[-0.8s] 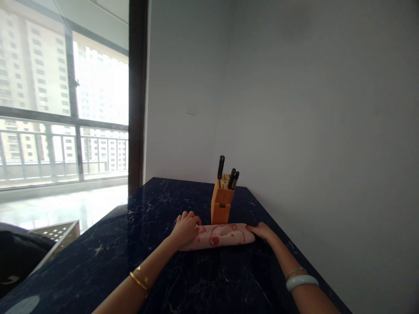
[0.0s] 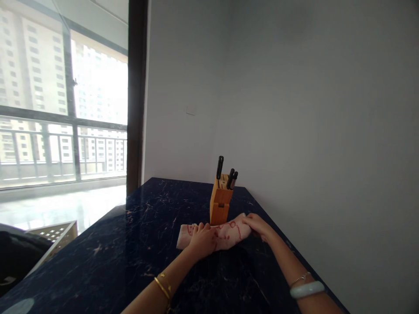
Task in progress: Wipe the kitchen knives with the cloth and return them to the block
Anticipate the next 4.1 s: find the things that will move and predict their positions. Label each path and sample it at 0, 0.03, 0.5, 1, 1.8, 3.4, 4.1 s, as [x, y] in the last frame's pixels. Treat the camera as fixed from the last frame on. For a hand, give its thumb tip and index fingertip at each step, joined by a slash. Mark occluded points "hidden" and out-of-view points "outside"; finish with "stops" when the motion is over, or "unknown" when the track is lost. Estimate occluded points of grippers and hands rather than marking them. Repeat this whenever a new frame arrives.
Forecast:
pink cloth with red pattern: [217, 235] [217, 235] [203, 238] [201, 232] [197, 235] [228, 238] [234, 240]
left hand: [214, 241]/[218, 237] [214, 241]/[218, 237] [193, 230]/[194, 232] [169, 234]/[174, 238] [186, 222]/[182, 228] [216, 219]/[208, 205] [226, 209]/[215, 191]
right hand: [243, 220]/[245, 224] [242, 219]/[244, 222] [212, 213]/[211, 209] [176, 231]/[178, 221] [212, 233]/[218, 237] [242, 238]/[246, 243] [249, 241]/[253, 247]

